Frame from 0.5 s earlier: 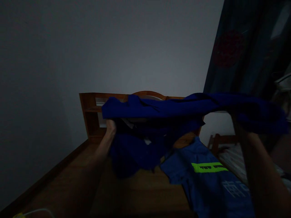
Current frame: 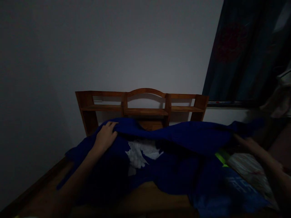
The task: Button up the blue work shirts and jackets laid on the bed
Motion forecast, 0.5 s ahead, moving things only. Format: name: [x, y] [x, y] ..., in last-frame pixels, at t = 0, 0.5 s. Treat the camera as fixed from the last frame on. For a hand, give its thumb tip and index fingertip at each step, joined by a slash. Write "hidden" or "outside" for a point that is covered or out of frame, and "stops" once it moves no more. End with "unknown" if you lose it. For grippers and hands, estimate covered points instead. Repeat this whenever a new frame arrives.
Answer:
dark blue work jacket with reflective stripes: [150, 157] [130, 168]
left hand: [116, 131]/[118, 123] [174, 186]/[190, 185]

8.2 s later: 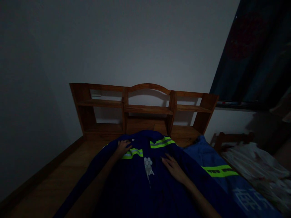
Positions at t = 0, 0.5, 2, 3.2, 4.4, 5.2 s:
dark blue work jacket with reflective stripes: [145, 179] [144, 179] [147, 179] [150, 177] [149, 183] [149, 184]
left hand: [131, 146]/[131, 144] [138, 141]/[142, 136] [145, 150]/[145, 151] [153, 151]/[154, 151] [152, 154]/[149, 152] [151, 154]/[148, 151]
right hand: [164, 162]/[161, 159] [156, 166]/[157, 154] [156, 156]/[152, 151] [158, 151]/[154, 150] [155, 157]/[153, 152] [155, 157]/[153, 152]

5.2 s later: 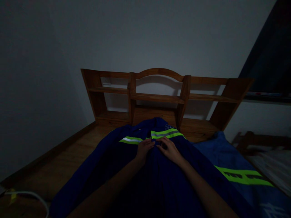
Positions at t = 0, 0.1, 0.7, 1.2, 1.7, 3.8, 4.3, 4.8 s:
left hand: [155, 143]/[152, 140] [155, 143]/[152, 140] [156, 143]/[153, 140] [155, 140]/[155, 140] [158, 144]/[154, 142] [123, 128]/[121, 125] [163, 157]/[161, 146] [151, 142]/[150, 137]
right hand: [159, 146]/[157, 141] [159, 146]/[157, 141] [161, 146]/[157, 139] [161, 146]/[157, 139] [161, 146]/[157, 141] [193, 164]/[187, 149] unknown

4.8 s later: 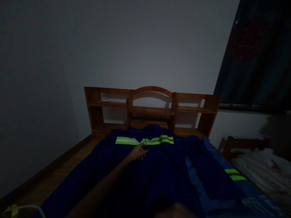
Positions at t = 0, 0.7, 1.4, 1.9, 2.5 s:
dark blue work jacket with reflective stripes: [145, 176] [145, 168] [149, 173] [148, 175] [148, 176]
left hand: [149, 151]/[147, 146] [150, 162]/[149, 160] [151, 157]/[149, 158] stops
right hand: [156, 211]/[151, 202] [158, 163]/[154, 163] [161, 162]/[154, 163] [159, 161]/[153, 162] [158, 162]/[155, 164]

